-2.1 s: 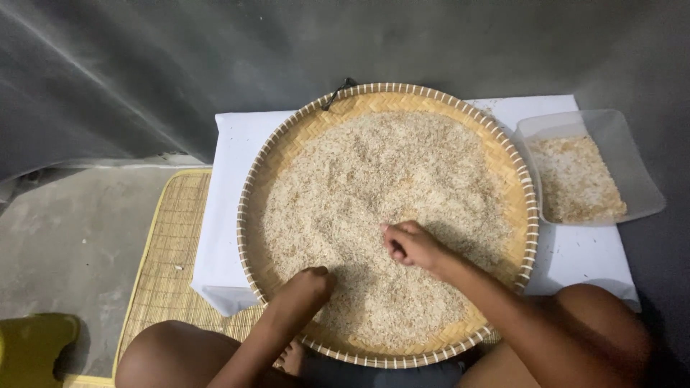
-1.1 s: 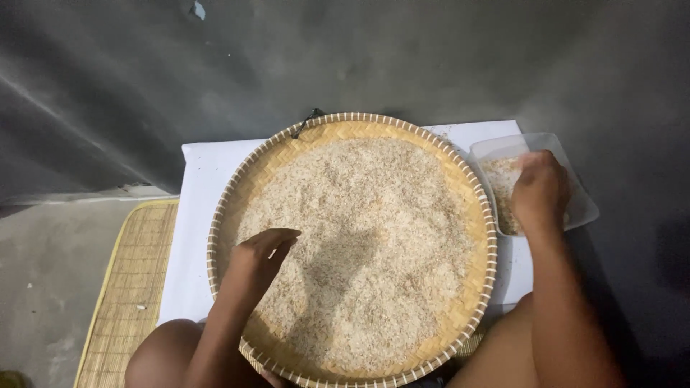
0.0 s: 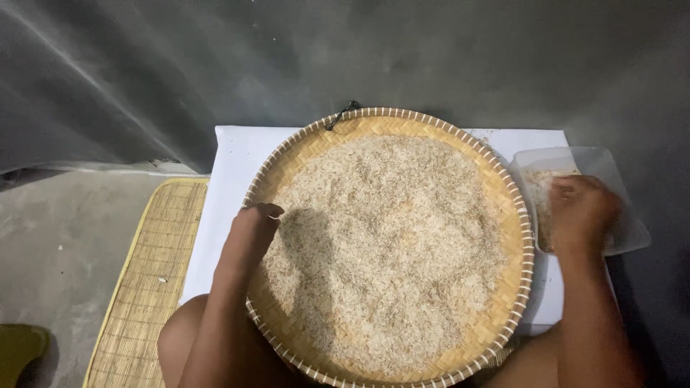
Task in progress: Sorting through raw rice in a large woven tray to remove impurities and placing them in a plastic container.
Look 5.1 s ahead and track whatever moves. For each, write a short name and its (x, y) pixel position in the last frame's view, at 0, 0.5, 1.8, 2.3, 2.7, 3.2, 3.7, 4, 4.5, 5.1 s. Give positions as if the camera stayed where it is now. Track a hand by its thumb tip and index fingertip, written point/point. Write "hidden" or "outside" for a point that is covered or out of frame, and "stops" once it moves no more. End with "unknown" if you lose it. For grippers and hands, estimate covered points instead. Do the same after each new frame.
left hand: (274, 227)/(280, 214) (296, 214)/(300, 221) (368, 249)/(371, 257) (340, 216)/(347, 215) (349, 210)/(356, 209) (334, 198)/(344, 188) (411, 279)/(422, 271) (343, 217)/(355, 210) (313, 215)/(327, 200) (282, 225)/(290, 221)
right hand: (558, 197)/(559, 186) (484, 211)/(486, 208) (401, 233)/(384, 248) (544, 194)/(548, 178) (422, 209)/(418, 204) (374, 197)/(369, 188) (414, 238)/(411, 254) (551, 184)/(537, 205) (425, 207)/(422, 213) (416, 226)/(411, 225)

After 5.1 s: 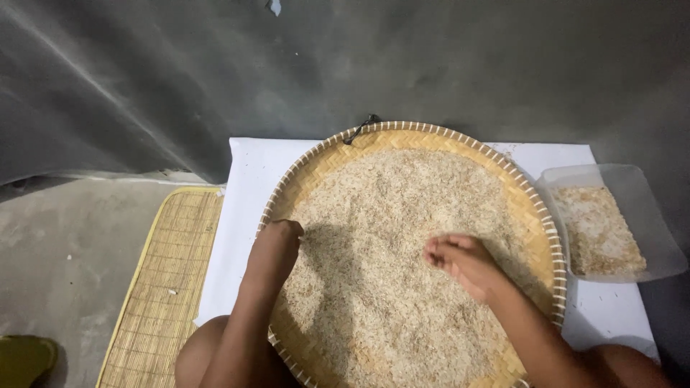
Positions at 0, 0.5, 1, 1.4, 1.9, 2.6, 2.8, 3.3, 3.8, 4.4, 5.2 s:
left hand: (294, 241)/(303, 238) (289, 239)/(292, 241) (411, 314)/(418, 307) (360, 257)/(376, 251) (321, 233)/(333, 223) (305, 223)/(316, 215) (310, 226)/(323, 219) (353, 239)/(358, 234) (366, 213)/(352, 179) (426, 323)/(433, 280) (343, 219)/(412, 206)
right hand: (434, 246)/(430, 245) (423, 259)/(412, 263) (399, 274)/(399, 288) (504, 214)/(499, 213) (417, 197)/(412, 194) (423, 213)/(424, 204) (453, 229)/(446, 225) (585, 226)/(575, 195) (406, 209)/(397, 184) (448, 271)/(439, 249) (383, 293)/(368, 243)

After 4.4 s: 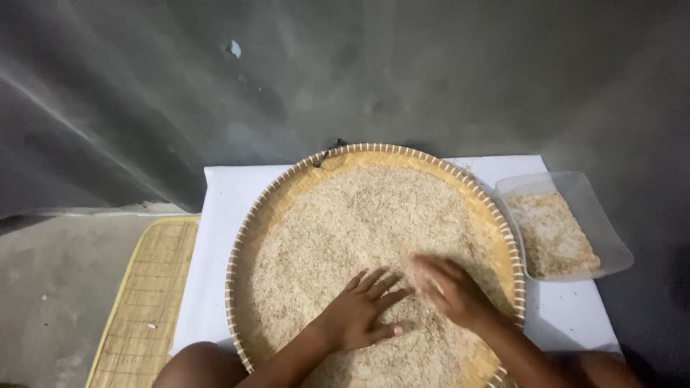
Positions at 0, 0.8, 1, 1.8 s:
left hand: (402, 333)/(409, 290) (316, 239)/(381, 222) (295, 230)/(353, 212) (302, 238)/(354, 207)
right hand: (424, 281)/(413, 260) (358, 307)/(343, 260) (384, 261)/(380, 224) (356, 297)/(349, 261)

